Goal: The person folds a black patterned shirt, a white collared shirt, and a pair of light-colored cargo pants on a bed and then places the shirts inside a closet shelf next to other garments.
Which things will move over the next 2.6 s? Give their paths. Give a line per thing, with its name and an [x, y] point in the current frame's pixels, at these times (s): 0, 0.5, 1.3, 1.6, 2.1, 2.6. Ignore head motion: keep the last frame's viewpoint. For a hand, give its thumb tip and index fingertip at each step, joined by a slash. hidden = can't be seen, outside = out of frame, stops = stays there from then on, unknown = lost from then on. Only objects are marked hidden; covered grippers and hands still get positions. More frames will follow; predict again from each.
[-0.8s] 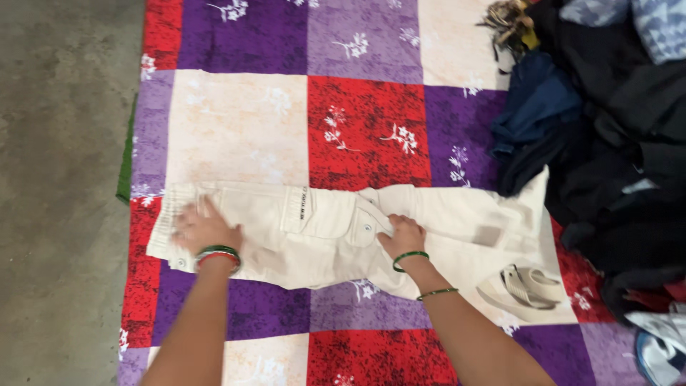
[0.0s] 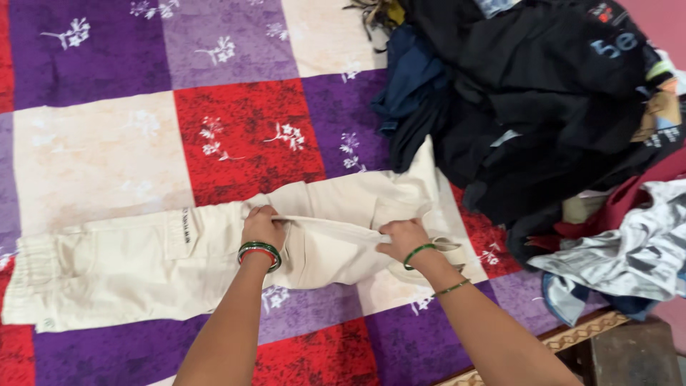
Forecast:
cream cargo pants: [236, 255] [261, 237] [248, 243] [262, 270] [233, 242] [254, 239]
left hand: [273, 222]/[275, 218] [313, 210]/[309, 206] [288, 219]/[289, 216] [224, 256]/[226, 240] [316, 251]/[308, 210] [322, 252]/[325, 228]
right hand: [378, 249]/[381, 234] [434, 186]/[424, 182] [438, 191]/[438, 187] [427, 221]/[427, 205] [391, 219]/[395, 207] [441, 213]/[452, 205]

